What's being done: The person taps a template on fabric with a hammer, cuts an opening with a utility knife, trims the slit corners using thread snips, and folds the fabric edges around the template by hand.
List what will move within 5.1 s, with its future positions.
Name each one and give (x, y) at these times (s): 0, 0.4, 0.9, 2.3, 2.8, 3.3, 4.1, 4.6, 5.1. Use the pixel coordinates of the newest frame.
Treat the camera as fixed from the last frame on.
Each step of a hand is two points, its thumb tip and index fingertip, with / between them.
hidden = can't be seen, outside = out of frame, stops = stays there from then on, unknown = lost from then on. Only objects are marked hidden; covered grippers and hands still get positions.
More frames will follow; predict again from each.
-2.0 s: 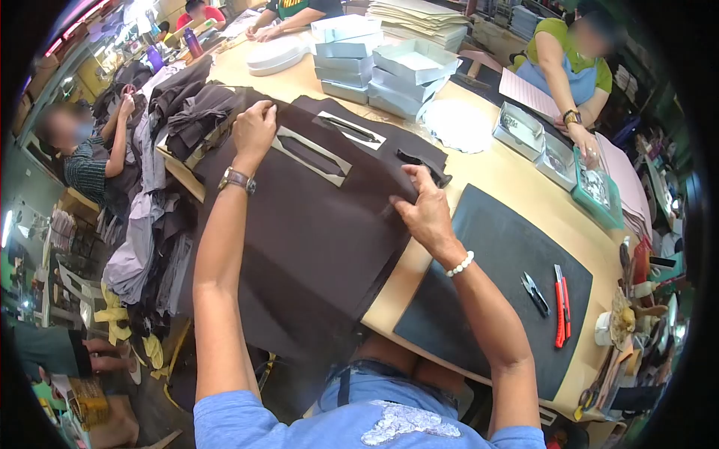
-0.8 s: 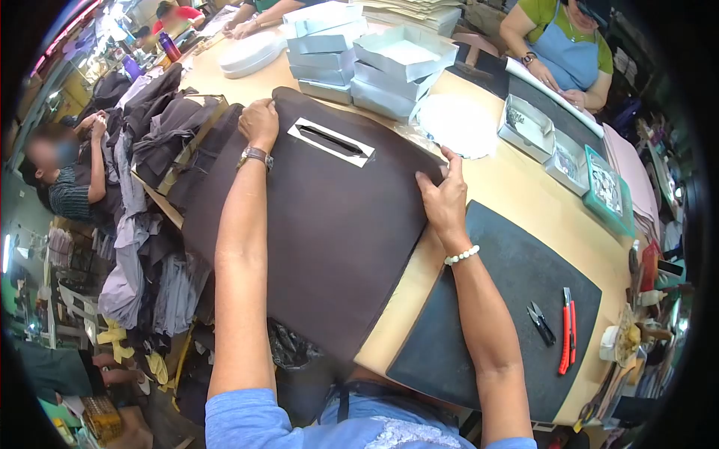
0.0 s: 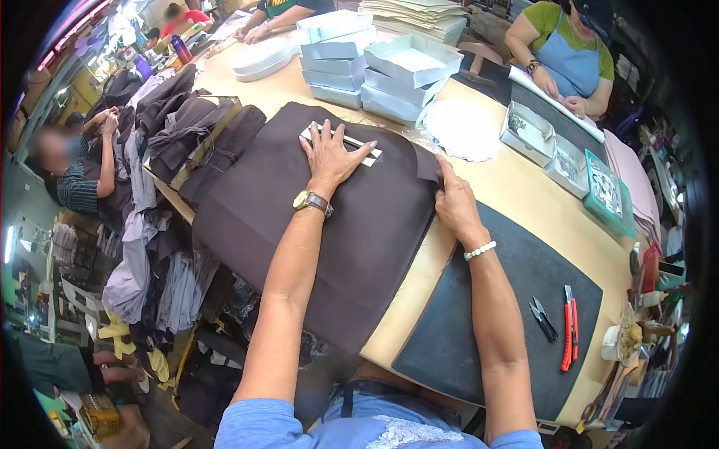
dark brown fabric panel with slotted template: (320, 224) (337, 202) stops
wooden-handled hammer: hidden (477, 180) (358, 240) (411, 192) stops
dark brown fabric panel with slotted template: hidden hidden hidden outside outside (539, 312) (309, 310) (219, 341) (446, 330)
left hand: (373, 147)/(340, 126) (373, 146)/(339, 126) (371, 148)/(340, 126) (412, 160)/(395, 115) (506, 331)/(524, 292) (515, 324)/(520, 291) (183, 333)/(193, 311) (111, 271)/(95, 240) (502, 251)/(512, 232)
right hand: (444, 194)/(441, 157) (518, 165)/(530, 125) (397, 201)/(386, 148) (530, 448)/outside outside (549, 446)/(585, 394) (416, 383)/(432, 379) (395, 432)/(405, 419) (533, 363)/(558, 347)

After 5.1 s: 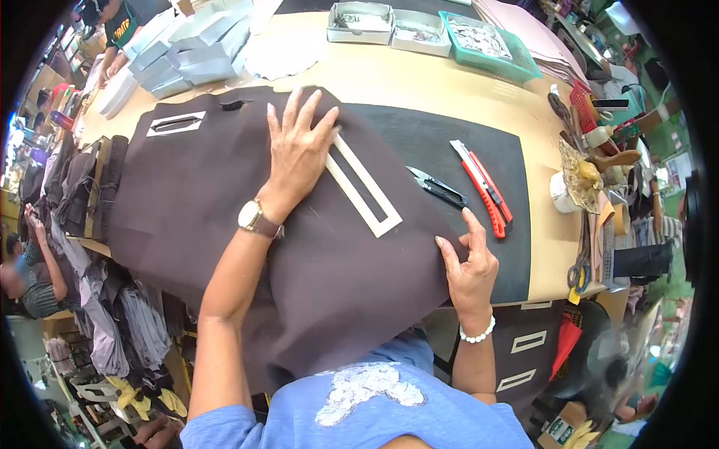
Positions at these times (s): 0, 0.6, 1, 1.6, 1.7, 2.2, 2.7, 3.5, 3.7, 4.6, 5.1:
dark brown fabric panel with slotted template: (331, 241) (309, 221) (286, 227) (286, 227) (286, 227) (286, 227) (286, 227) (286, 227) (286, 227) (286, 227) (335, 249)
black thread snips: (438, 189) (441, 177) (449, 255) (446, 261) (446, 261) (446, 261) (446, 261) (446, 261) (446, 261) (446, 261) (451, 220)
red utility knife: (483, 187) (483, 187) (483, 187) (457, 177) (413, 188) (361, 194) (363, 188) (372, 193) (389, 216) (488, 183) (487, 192)
left hand: (335, 135)/(335, 111) (416, 319)/(434, 275) (427, 326)/(424, 267) (354, 211)/(313, 148) (353, 212)/(311, 148) (354, 211)/(312, 153) (354, 212)/(309, 150) (354, 212)/(307, 152) (355, 212)/(305, 149) (230, 174)/(226, 173) (266, 183)/(276, 181)
right hand: (441, 240)/(465, 211) (459, 200)/(459, 177) (458, 277)/(470, 249) (460, 202)/(470, 184) (417, 214)/(422, 186) (381, 219)/(362, 181) (379, 208)/(360, 175) (380, 206)/(363, 181) (419, 233)/(391, 204) (491, 207)/(506, 188) (455, 222)/(453, 212)

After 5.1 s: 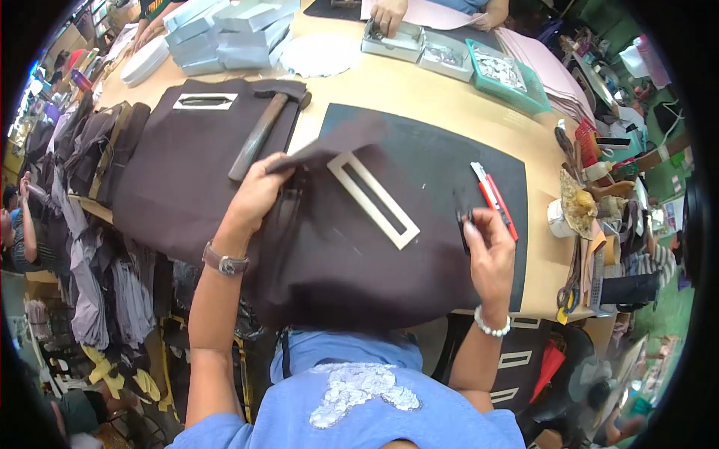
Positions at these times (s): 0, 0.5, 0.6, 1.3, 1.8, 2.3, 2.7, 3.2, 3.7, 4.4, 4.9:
dark brown fabric panel with slotted template: (348, 241) (320, 236) (321, 236) (322, 225) (327, 227) (331, 229) (333, 231) (341, 232) (342, 229) (342, 228) (341, 235)
black thread snips: (463, 222) (388, 252) (383, 255) (384, 258) (376, 252) (384, 255) (385, 253) (383, 266) (382, 269) (395, 300) (394, 270)
left hand: (294, 169)/(304, 169) (333, 192)/(334, 185) (333, 194)/(339, 188) (337, 199)/(343, 190) (343, 218)/(347, 205) (349, 219)/(356, 211) (354, 224)/(358, 212) (357, 225)/(359, 219) (353, 237)/(356, 234) (356, 227)/(361, 220) (363, 237)/(370, 226)
right hand: (465, 226)/(464, 217) (393, 235)/(382, 227) (387, 241)/(375, 234) (395, 250)/(395, 250) (391, 243)/(392, 245) (397, 250)/(399, 247) (393, 250)/(399, 248) (393, 270)/(396, 266) (394, 264)/(399, 261) (413, 274)/(426, 240) (393, 254)/(385, 237)

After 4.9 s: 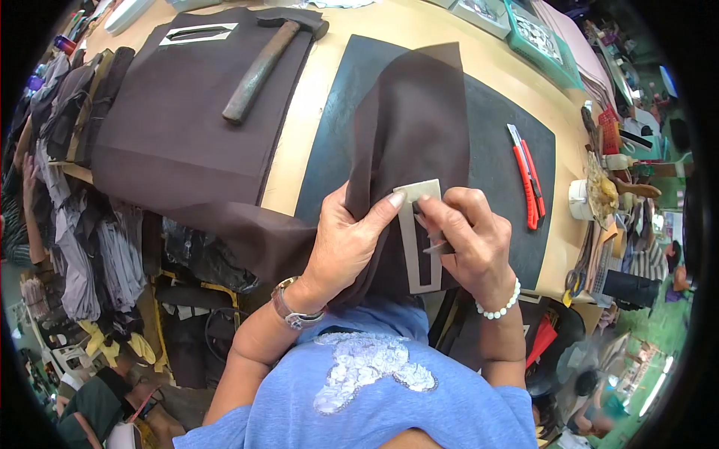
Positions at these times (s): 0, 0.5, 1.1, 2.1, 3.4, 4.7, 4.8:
dark brown fabric panel with slotted template: (382, 196) (383, 224) (321, 248) (303, 173) (296, 177) (315, 176) (315, 175)
black thread snips: (438, 244) (471, 190) (445, 262) (424, 231) (411, 229) (471, 176) (473, 178)
left hand: (401, 197)/(408, 184) (416, 215)/(425, 194) (335, 213)/(352, 187) (387, 157)/(386, 146) (381, 168)/(384, 157) (387, 186)/(390, 170) (387, 183)/(389, 168)
right hand: (429, 220)/(427, 199) (435, 178)/(442, 167) (428, 238)/(432, 217) (433, 211)/(414, 194) (422, 219)/(424, 220) (470, 184)/(479, 165) (454, 192)/(462, 165)

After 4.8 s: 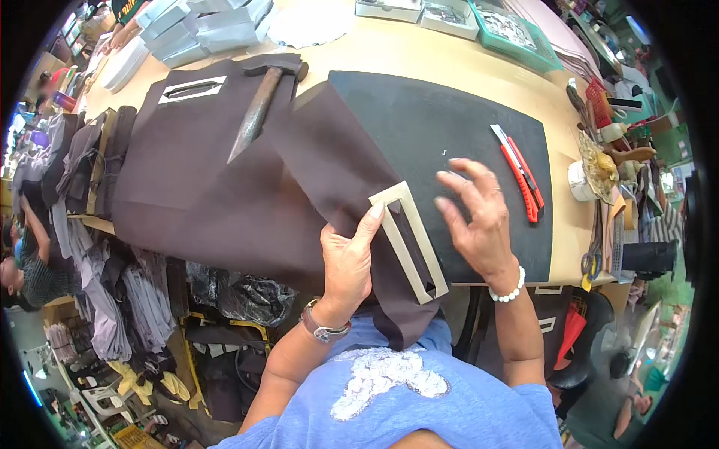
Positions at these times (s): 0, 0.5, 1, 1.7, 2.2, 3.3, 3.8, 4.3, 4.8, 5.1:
dark brown fabric panel with slotted template: (312, 210) (312, 210) (310, 216) (312, 219) (315, 227) (301, 202) (305, 200) (307, 218) (92, 88) outside
black thread snips: (463, 186) (475, 196) stops
left hand: (376, 206)/(376, 193) (379, 209)/(383, 196) (380, 196)/(377, 178) (400, 234)/(416, 217) (377, 216)/(383, 208) (354, 197)/(349, 168) (371, 240)/(374, 199) (347, 235)/(306, 190) (201, 122)/(74, 102) (273, 74)/(302, 38)
right hand: (443, 203)/(444, 177) (395, 204)/(397, 195) (411, 214)/(413, 187) (423, 248)/(435, 223) (429, 273)/(430, 252) (372, 185)/(384, 137) (353, 177)/(348, 130) (325, 166)/(332, 151) unknown

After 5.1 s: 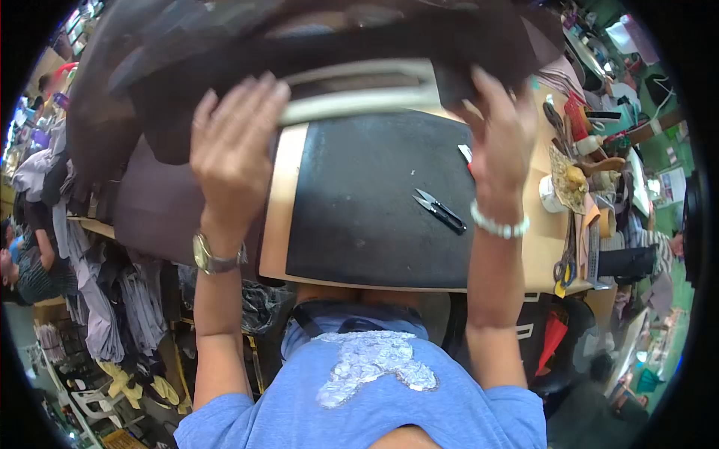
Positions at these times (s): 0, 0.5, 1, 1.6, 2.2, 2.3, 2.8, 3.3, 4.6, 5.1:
dark brown fabric panel with slotted template: (303, 56) (340, 167) (346, 168) (348, 169) (347, 170) (345, 171) (334, 172) (316, 170) (262, 178) (171, 354)
left hand: (261, 116)/(283, 89) (356, 251)/(358, 232) (365, 235)/(360, 233) (367, 236)/(361, 233) (352, 246)/(359, 242) (352, 246)/(358, 242) (325, 245)/(324, 237) (303, 242)/(296, 233) (180, 201)/(172, 190) (67, 398)/(67, 397)
right hand: (476, 67)/(483, 53) (412, 242)/(415, 227) (393, 253)/(398, 229) (393, 253)/(400, 230) (400, 263)/(400, 248) (405, 257)/(408, 243) (389, 244)/(404, 205) (356, 237)/(364, 195) (315, 220)/(321, 181) outside/(192, 437)

